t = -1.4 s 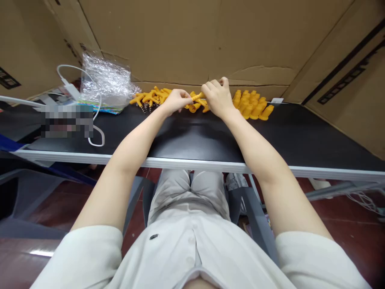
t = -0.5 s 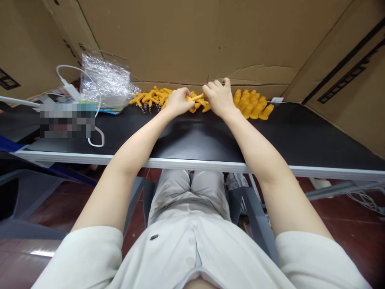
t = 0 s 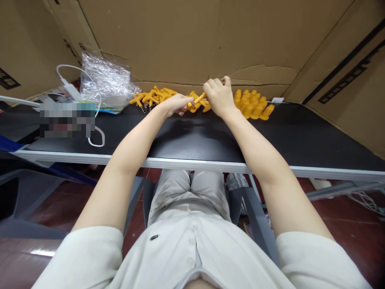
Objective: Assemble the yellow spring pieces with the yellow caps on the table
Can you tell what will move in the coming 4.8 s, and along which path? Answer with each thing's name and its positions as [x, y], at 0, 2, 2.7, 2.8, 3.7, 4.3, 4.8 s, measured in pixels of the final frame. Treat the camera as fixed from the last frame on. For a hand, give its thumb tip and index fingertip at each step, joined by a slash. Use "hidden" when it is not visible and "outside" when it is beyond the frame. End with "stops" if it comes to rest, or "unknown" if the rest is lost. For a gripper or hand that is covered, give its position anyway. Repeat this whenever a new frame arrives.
yellow spring piece: [192, 104] [157, 97] hidden hidden hidden hidden hidden
yellow cap: [204, 95] [238, 95] [238, 95] [238, 95] hidden hidden hidden
yellow spring piece: hidden [206, 103] [206, 103] [206, 103] [204, 97] [189, 91] [190, 97]
yellow cap: hidden [195, 96] [195, 96] [195, 96] [197, 95] [202, 92] [201, 100]
left hand: [194, 104]/[191, 105] [174, 105]/[166, 96] [173, 112]/[170, 95] [172, 112]/[170, 95] [175, 102]/[176, 86] [186, 103]/[190, 87] [185, 101]/[190, 91]
right hand: [209, 88]/[201, 90] [231, 103]/[240, 98] [195, 115]/[190, 109] [194, 114]/[189, 106] [204, 98]/[203, 95] [199, 96]/[196, 93] [202, 104]/[201, 102]

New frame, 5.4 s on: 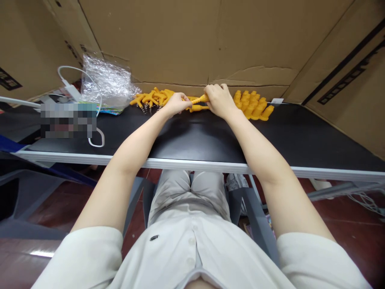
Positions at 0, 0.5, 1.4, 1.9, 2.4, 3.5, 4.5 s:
yellow spring piece: [192, 102] [191, 105] [157, 95] [157, 97] hidden hidden hidden
yellow cap: [204, 98] [212, 95] [230, 103] [229, 104] hidden [230, 102] [230, 102]
yellow spring piece: [206, 108] [206, 108] [206, 108] [206, 108] [206, 108] [199, 88] [186, 93]
yellow cap: [196, 108] [196, 108] [196, 108] [196, 108] [196, 108] [204, 93] [200, 97]
left hand: [191, 107]/[188, 104] [189, 111]/[188, 109] [171, 105]/[165, 92] [170, 99]/[164, 94] [169, 101]/[168, 95] [185, 104]/[191, 87] [185, 100]/[190, 91]
right hand: [203, 99]/[201, 95] [211, 91]/[207, 92] [228, 103]/[229, 99] [232, 102]/[231, 100] [218, 104]/[215, 96] [205, 100]/[201, 93] [198, 100]/[197, 93]

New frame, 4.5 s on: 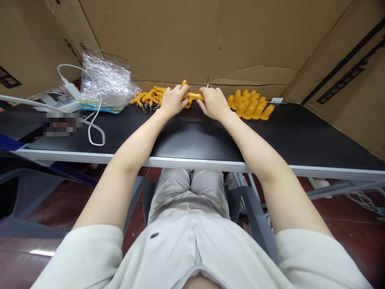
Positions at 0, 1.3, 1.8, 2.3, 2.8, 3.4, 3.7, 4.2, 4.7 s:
yellow spring piece: [187, 92] [190, 98] [192, 102] [186, 91] [163, 89] [157, 89] [159, 91] [157, 94] [157, 95]
yellow cap: [200, 96] [202, 97] [203, 97] [220, 87] [235, 95] stops
left hand: [185, 100]/[190, 91] [188, 103]/[188, 98] [193, 105]/[189, 109] [181, 97]/[181, 93] [168, 95]/[164, 89] [164, 100]/[162, 91] [166, 94]/[163, 93] [171, 105]/[163, 95] [171, 104]/[163, 95]
right hand: [198, 99]/[197, 92] [203, 92]/[199, 93] [205, 94]/[199, 92] [215, 88]/[218, 83] [230, 97]/[233, 94] [238, 87]/[239, 95] [237, 91]/[236, 100] [236, 101]/[234, 102] [235, 98]/[233, 103]

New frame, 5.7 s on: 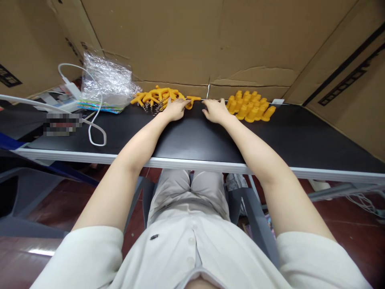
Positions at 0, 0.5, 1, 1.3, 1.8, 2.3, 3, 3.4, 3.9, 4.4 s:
yellow spring piece: [194, 99] [198, 104] [188, 90] [186, 92] [189, 97] [188, 97] [188, 99] [192, 109] [190, 109] [164, 90]
yellow cap: [189, 105] [204, 106] [202, 93] [201, 94] [202, 98] [202, 104] [202, 97] [203, 100] [207, 98] [222, 98]
left hand: [182, 108]/[192, 101] [193, 113]/[200, 105] [187, 103]/[191, 88] [184, 97]/[188, 87] [187, 101]/[191, 91] [183, 101]/[191, 85] [187, 103]/[187, 91] [192, 113]/[190, 113] [186, 116]/[183, 114] [166, 97]/[167, 91]
right hand: [204, 110]/[202, 103] [203, 110]/[206, 103] [208, 98]/[203, 89] [201, 97]/[199, 88] [203, 98]/[202, 98] [199, 107]/[196, 106] [204, 98]/[200, 97] [206, 95]/[199, 95] [206, 101]/[201, 98] [218, 96]/[220, 94]

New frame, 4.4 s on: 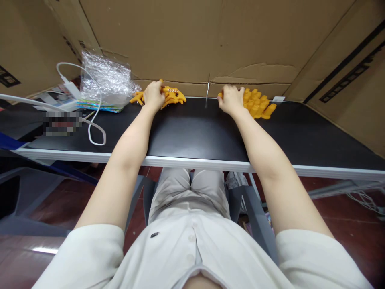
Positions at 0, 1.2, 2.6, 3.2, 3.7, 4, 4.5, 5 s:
yellow spring piece: [163, 88] [150, 98] [181, 75] [187, 96] [187, 100] stops
yellow cap: [221, 96] [221, 103] [217, 103] [214, 102] [211, 103] [209, 101] [205, 101] [204, 102]
left hand: [165, 96]/[166, 90] [161, 102]/[157, 95] [177, 81]/[181, 76] [182, 101]/[185, 92] [182, 103]/[184, 95] [182, 103]/[184, 95] [185, 105]/[186, 100] [184, 105]/[187, 101]
right hand: [218, 94]/[220, 92] [219, 107]/[221, 99] [216, 109]/[214, 102] [217, 107]/[215, 104] [214, 107]/[213, 104] [212, 106]/[210, 100] [204, 109]/[204, 95] [202, 103]/[208, 102]

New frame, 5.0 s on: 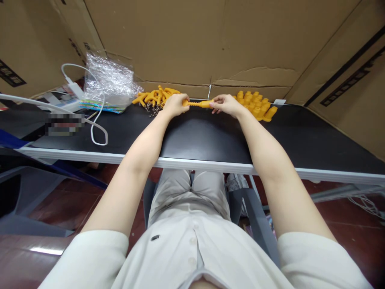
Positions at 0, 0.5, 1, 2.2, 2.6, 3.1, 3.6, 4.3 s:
right hand: [204, 105]/[210, 104] [208, 85]/[208, 106] [206, 89]/[209, 105] [208, 90]/[209, 103] [203, 99]/[210, 101] [203, 102]/[210, 102] [203, 96]/[211, 103] [200, 96]/[206, 102]

